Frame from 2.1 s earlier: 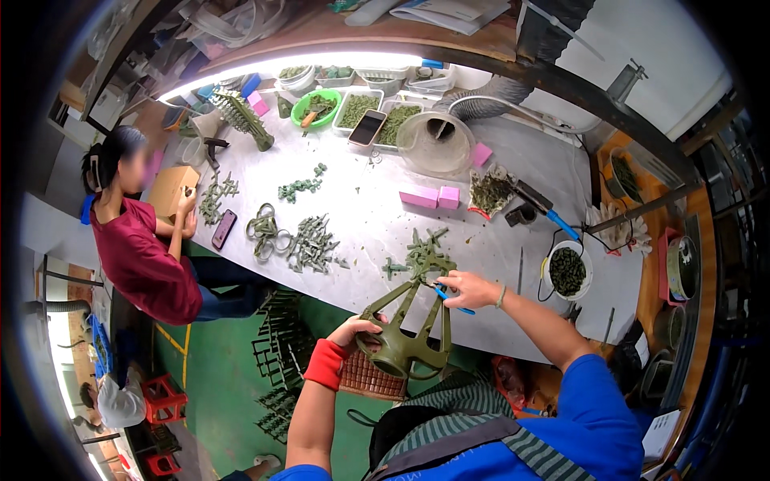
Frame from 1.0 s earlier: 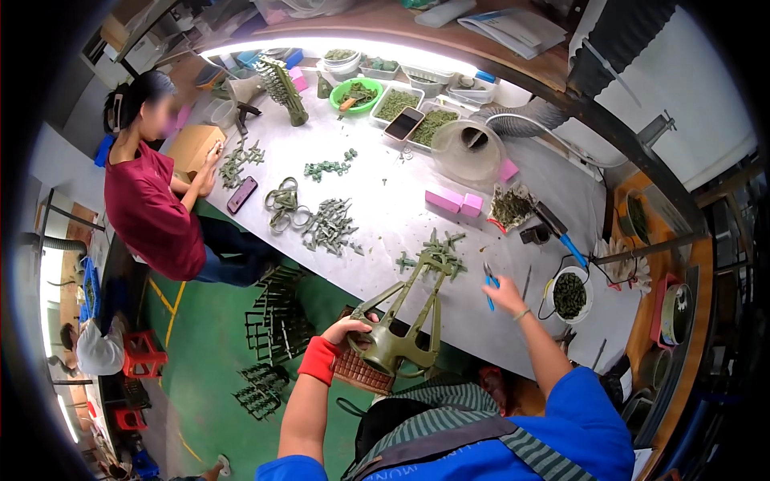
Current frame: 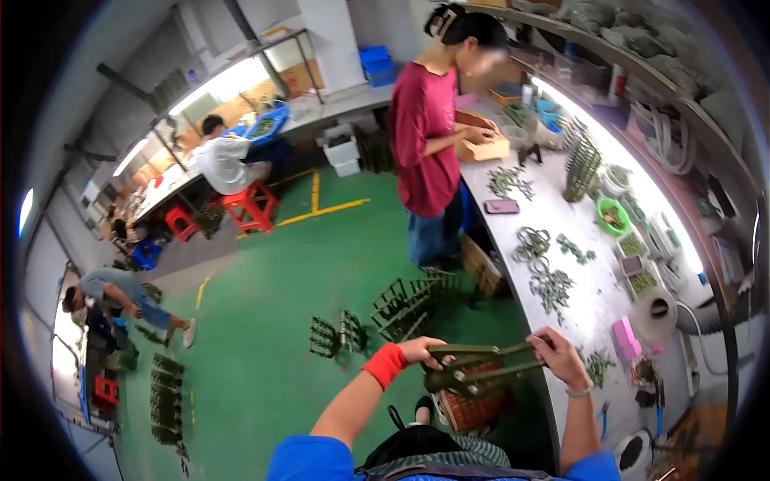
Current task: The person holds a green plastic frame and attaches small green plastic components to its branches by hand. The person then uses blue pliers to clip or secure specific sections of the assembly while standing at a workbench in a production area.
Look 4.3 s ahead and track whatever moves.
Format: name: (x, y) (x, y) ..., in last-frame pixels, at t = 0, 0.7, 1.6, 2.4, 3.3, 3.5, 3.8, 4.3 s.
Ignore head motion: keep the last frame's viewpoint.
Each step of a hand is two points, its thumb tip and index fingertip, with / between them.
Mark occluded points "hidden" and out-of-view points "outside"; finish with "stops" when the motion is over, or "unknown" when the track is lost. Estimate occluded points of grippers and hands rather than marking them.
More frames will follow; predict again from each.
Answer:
bare green plastic frame: (479, 368) (483, 353) (490, 453) (508, 454) hidden hidden hidden hidden
left hand: (438, 371)/(451, 358) (340, 454)/(338, 454) (368, 355)/(372, 355) (340, 415)/(341, 414) (327, 415)/(332, 414) (327, 399)/(330, 398) (333, 397)/(334, 397) (347, 348)/(342, 349)
right hand: (534, 342)/(531, 342) (505, 355)/(510, 352) (488, 462)/(491, 464) (510, 459)/(514, 460) (447, 420)/(445, 423) (404, 399)/(405, 404) (387, 384)/(387, 388) (424, 439)/(423, 445)

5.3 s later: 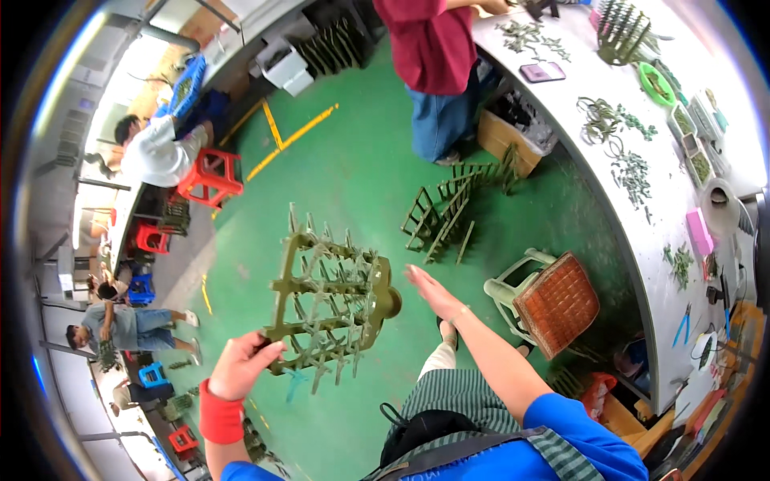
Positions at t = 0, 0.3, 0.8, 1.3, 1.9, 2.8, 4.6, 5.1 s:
green plastic frame with star-shaped components: (330, 303) (373, 290) (579, 287) (582, 274) (569, 218) (559, 197) (598, 204) (638, 219)
left hand: (278, 346)/(283, 347) (269, 316)/(280, 319) (494, 228)/(494, 218) (602, 410)/(605, 373) (602, 321)/(594, 275) (581, 292)/(580, 254) (628, 299)/(631, 259) (643, 283)/(644, 244)
right hand: (416, 271)/(409, 271) (466, 280)/(453, 285) (638, 331)/(622, 324) (630, 326)/(615, 317) (599, 278)/(586, 262) (570, 260)/(554, 241) (615, 286)/(596, 299) (666, 335)/(671, 337)

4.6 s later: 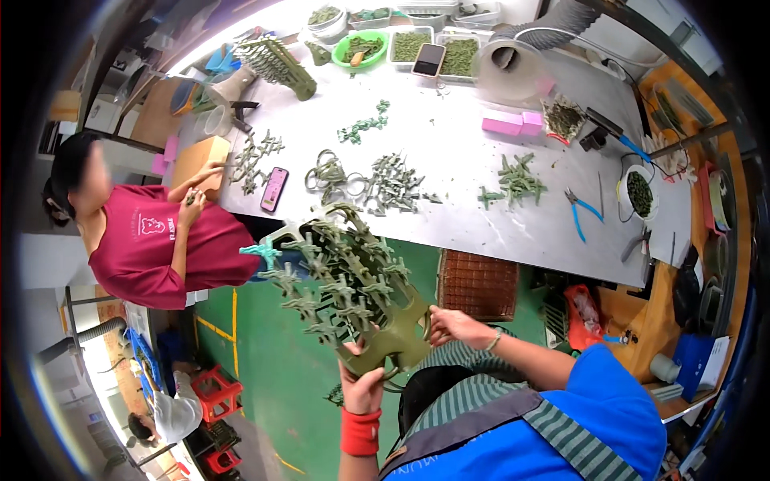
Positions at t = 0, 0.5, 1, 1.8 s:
green plastic frame with star-shaped components: (351, 289) (385, 271) (383, 277) (359, 304)
pile of small green cross-shaped components: (519, 180) (519, 180) (519, 180) (484, 169)
left hand: (384, 374)/(360, 351) (379, 362)/(365, 328) (378, 369)/(365, 331) (367, 383)/(348, 356)
right hand: (432, 309)/(427, 330) (566, 243)/(577, 234) (539, 227)/(561, 196) (491, 190)/(507, 151)

